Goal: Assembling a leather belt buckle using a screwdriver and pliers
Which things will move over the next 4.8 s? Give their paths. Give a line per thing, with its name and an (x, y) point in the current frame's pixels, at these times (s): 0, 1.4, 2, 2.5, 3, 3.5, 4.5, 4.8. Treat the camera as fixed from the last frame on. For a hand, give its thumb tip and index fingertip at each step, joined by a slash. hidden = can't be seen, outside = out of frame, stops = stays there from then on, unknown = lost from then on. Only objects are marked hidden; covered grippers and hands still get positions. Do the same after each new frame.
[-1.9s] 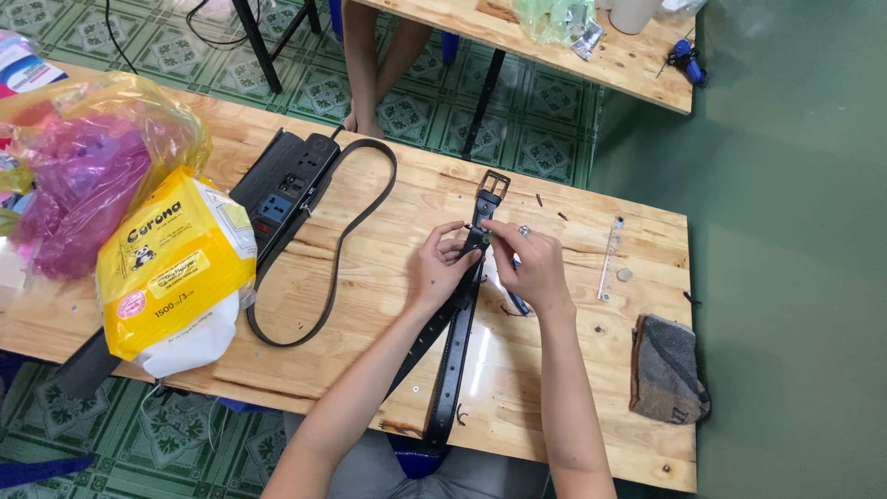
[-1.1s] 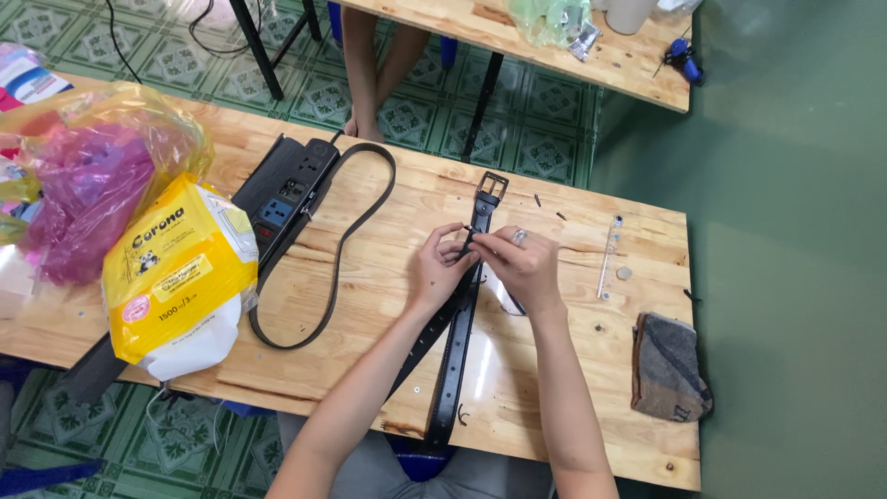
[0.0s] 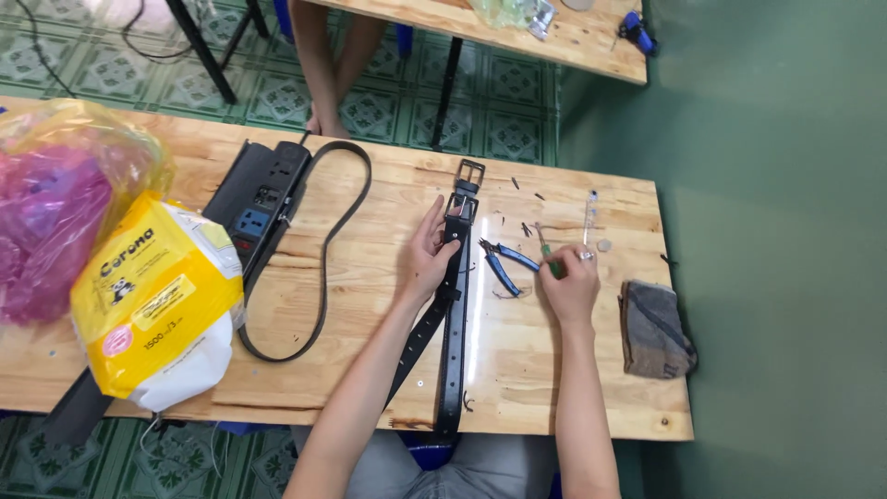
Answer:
black leather belt with slotted holes: (427, 322) (434, 320) (437, 318) stops
left hand: (458, 244)/(437, 196) (445, 235)/(469, 211) (458, 250)/(470, 212) (466, 249)/(482, 218) (479, 252)/(480, 226) (487, 260)/(478, 235) (487, 262)/(484, 236) (480, 248)/(479, 237)
right hand: (547, 263)/(550, 257) (472, 267)/(477, 254) (467, 270)/(472, 253) (489, 255)/(494, 248) (498, 249)/(501, 247) (509, 250)/(513, 247) (510, 254)/(518, 238) (502, 259)/(509, 242)

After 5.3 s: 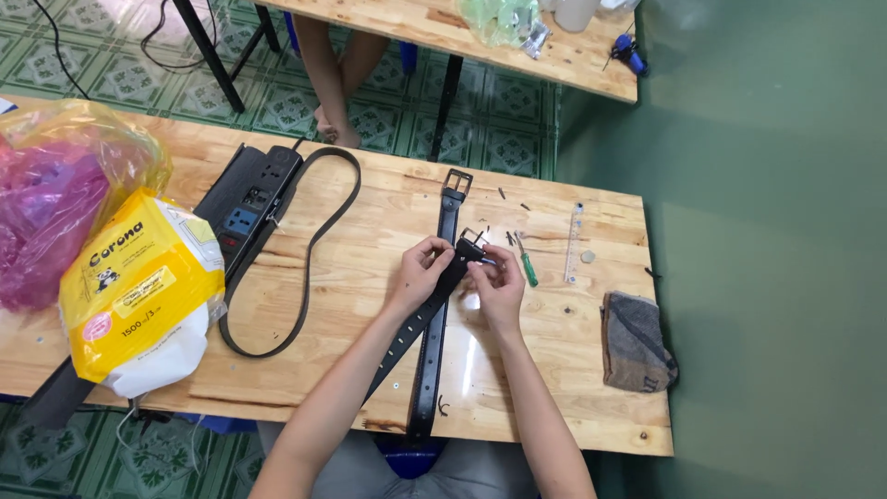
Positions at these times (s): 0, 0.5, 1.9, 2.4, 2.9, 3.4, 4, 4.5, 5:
left hand: (453, 251)/(453, 247) (450, 252)/(450, 256) (441, 240)/(443, 245) (459, 254)/(457, 248) (437, 238)/(445, 248) (452, 253)/(454, 255) stops

